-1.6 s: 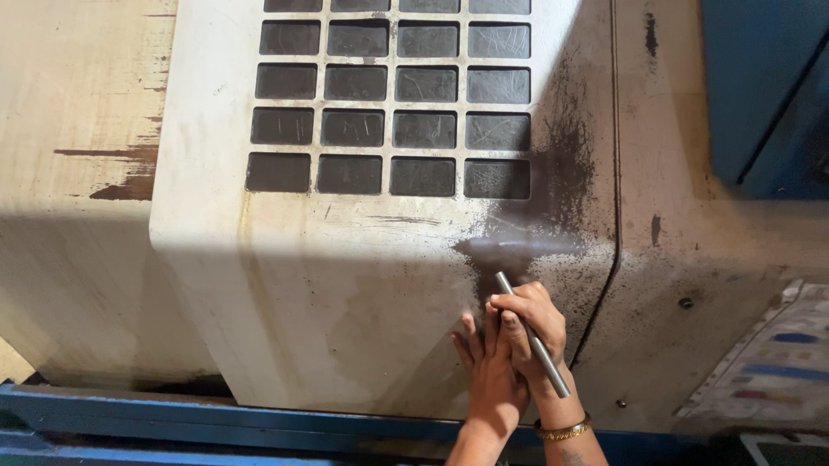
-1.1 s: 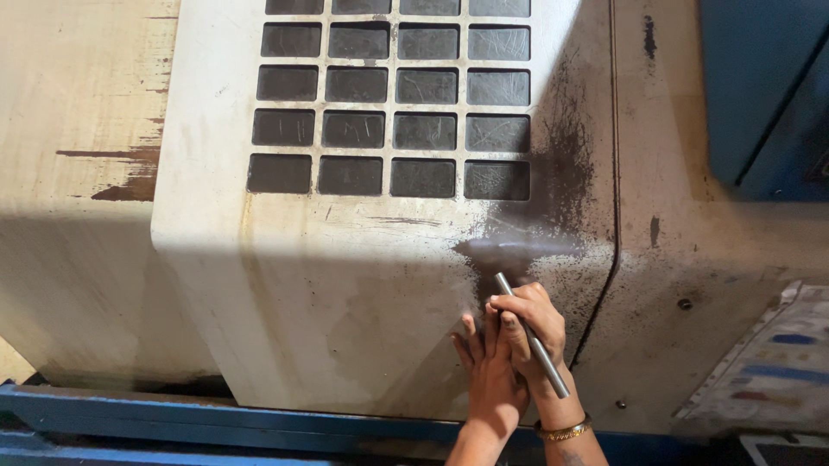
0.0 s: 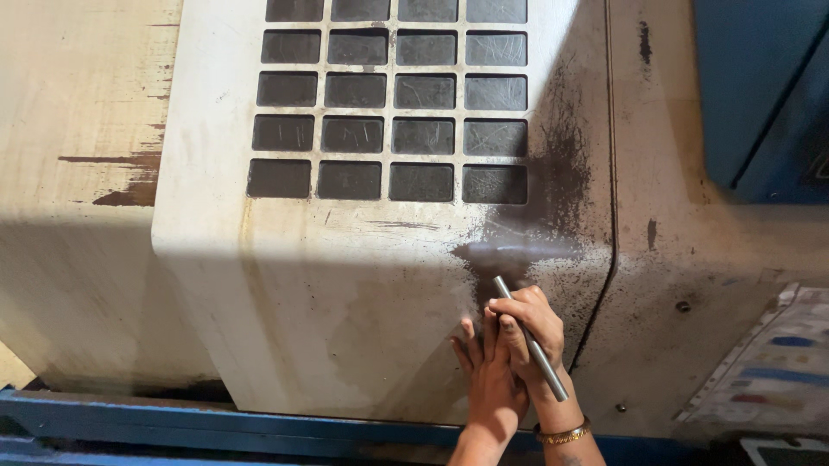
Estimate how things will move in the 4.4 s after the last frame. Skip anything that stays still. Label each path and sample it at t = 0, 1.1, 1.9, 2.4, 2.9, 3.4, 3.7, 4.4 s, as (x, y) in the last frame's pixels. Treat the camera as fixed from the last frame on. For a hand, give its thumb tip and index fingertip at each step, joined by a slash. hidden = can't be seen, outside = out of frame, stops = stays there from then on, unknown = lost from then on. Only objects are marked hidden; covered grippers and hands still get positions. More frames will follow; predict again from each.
steel rod: (530, 338) (530, 337) (525, 339) (513, 340) (512, 346) stops
left hand: (529, 360)/(507, 314) (525, 358)/(506, 314) (523, 362)/(502, 314) (528, 359)/(489, 312) (535, 376)/(487, 322) (530, 381)/(490, 329) (527, 378)/(489, 327) (534, 374)/(494, 330)
right hand: (500, 317)/(496, 302) (501, 317)/(495, 303) (495, 314)/(491, 303) (482, 313)/(479, 304) (483, 322)/(479, 314) (482, 325)/(481, 318) (483, 326)/(481, 319) (480, 320)/(478, 309)

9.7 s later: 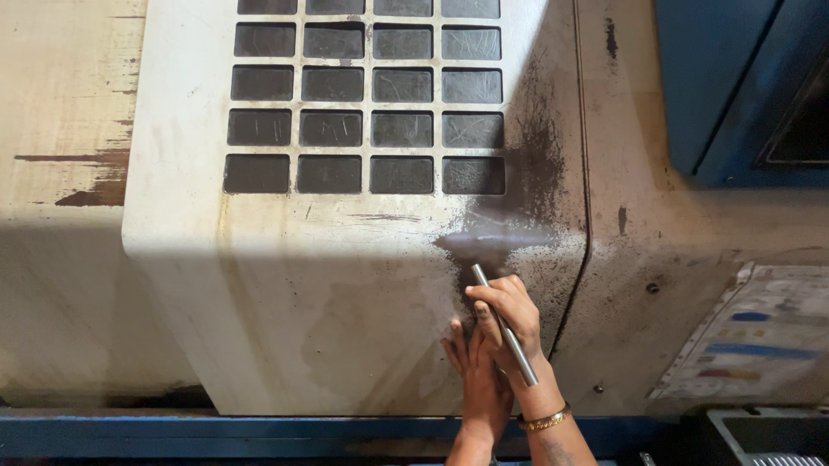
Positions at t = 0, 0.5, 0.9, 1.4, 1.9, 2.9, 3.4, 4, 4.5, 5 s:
steel rod: (505, 323) (505, 323) (504, 323) (504, 323) (504, 324) (503, 323) (501, 323) (504, 325) (521, 321) (519, 326)
left hand: (504, 360)/(486, 318) (503, 364)/(486, 318) (503, 362)/(487, 319) (502, 362)/(486, 320) (502, 363)/(484, 319) (494, 367)/(485, 318) (498, 362)/(483, 320) (515, 327)/(479, 298) (519, 325)/(496, 298) (526, 339)/(491, 320)

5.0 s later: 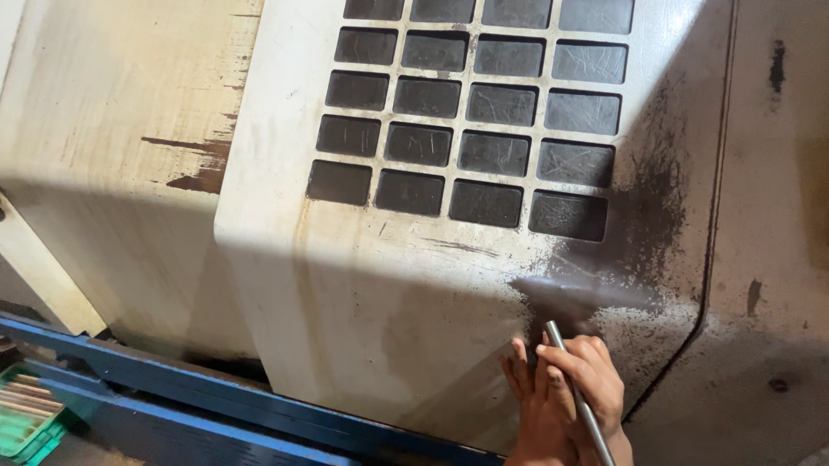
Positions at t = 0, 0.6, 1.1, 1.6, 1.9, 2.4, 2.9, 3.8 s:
steel rod: (582, 397) (566, 393) (556, 402) (556, 401) (555, 398) stops
left hand: (589, 400)/(551, 371) (570, 395)/(542, 377) (564, 391)/(532, 357) (569, 395)/(529, 358) (570, 397)/(526, 371) (572, 397)/(526, 371) (573, 397)/(535, 351) (576, 400)/(535, 353)
right hand: (547, 366)/(545, 346) (533, 372)/(536, 350) (522, 369)/(525, 348) (521, 366)/(523, 349) stops

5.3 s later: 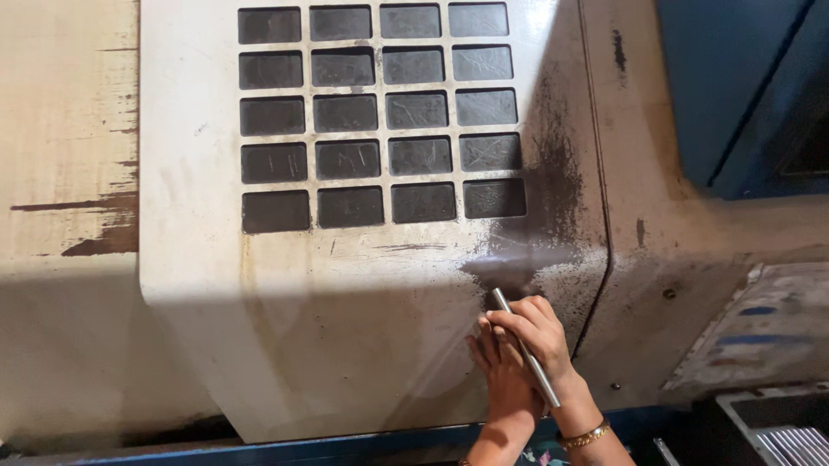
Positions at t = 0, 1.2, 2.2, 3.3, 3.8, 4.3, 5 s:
white sliding machine door with window grid: (389, 229) (360, 233) (410, 205) (456, 205) (467, 202) stops
steel rod: (526, 347) (520, 351) (668, 226) (516, 236) (522, 233) (520, 233) (509, 217)
steel rod: hidden hidden (603, 197) (503, 214) (531, 213) (528, 214) (522, 227)
left hand: (547, 363)/(510, 319) (485, 353)/(477, 335) (530, 296)/(512, 268) (566, 270)/(533, 233) (570, 270)/(537, 234) stops
right hand: (497, 331)/(495, 312) (487, 343)/(489, 329) (651, 212)/(623, 214) (520, 210)/(507, 206) (552, 200)/(528, 211) (542, 198)/(520, 210) (514, 214)/(507, 220)

